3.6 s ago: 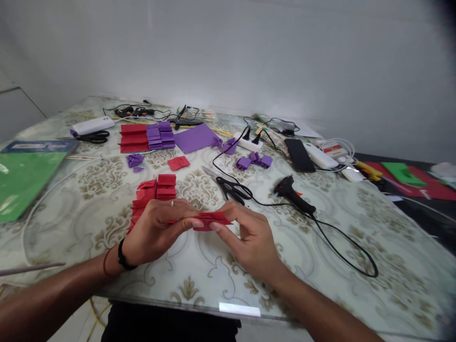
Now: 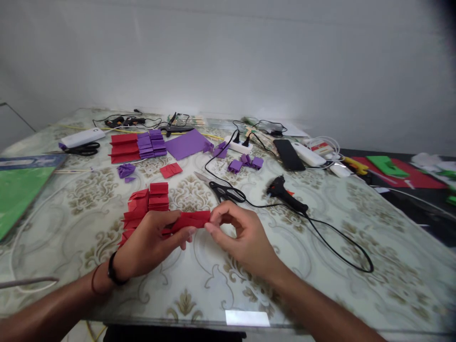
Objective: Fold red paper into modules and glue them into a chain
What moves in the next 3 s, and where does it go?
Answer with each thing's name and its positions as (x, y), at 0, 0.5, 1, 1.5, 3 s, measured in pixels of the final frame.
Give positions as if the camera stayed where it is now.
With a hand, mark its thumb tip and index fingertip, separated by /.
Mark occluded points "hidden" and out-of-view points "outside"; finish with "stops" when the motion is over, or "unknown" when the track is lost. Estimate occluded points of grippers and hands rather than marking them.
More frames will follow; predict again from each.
left hand: (194, 228)/(183, 247) (196, 229)/(198, 220) (199, 243)/(194, 221) (189, 226)/(187, 220) (186, 231)/(193, 226)
right hand: (206, 224)/(212, 228) (202, 227)/(198, 211) (203, 227)/(203, 208) (196, 236)/(201, 213) (198, 237)/(204, 229)

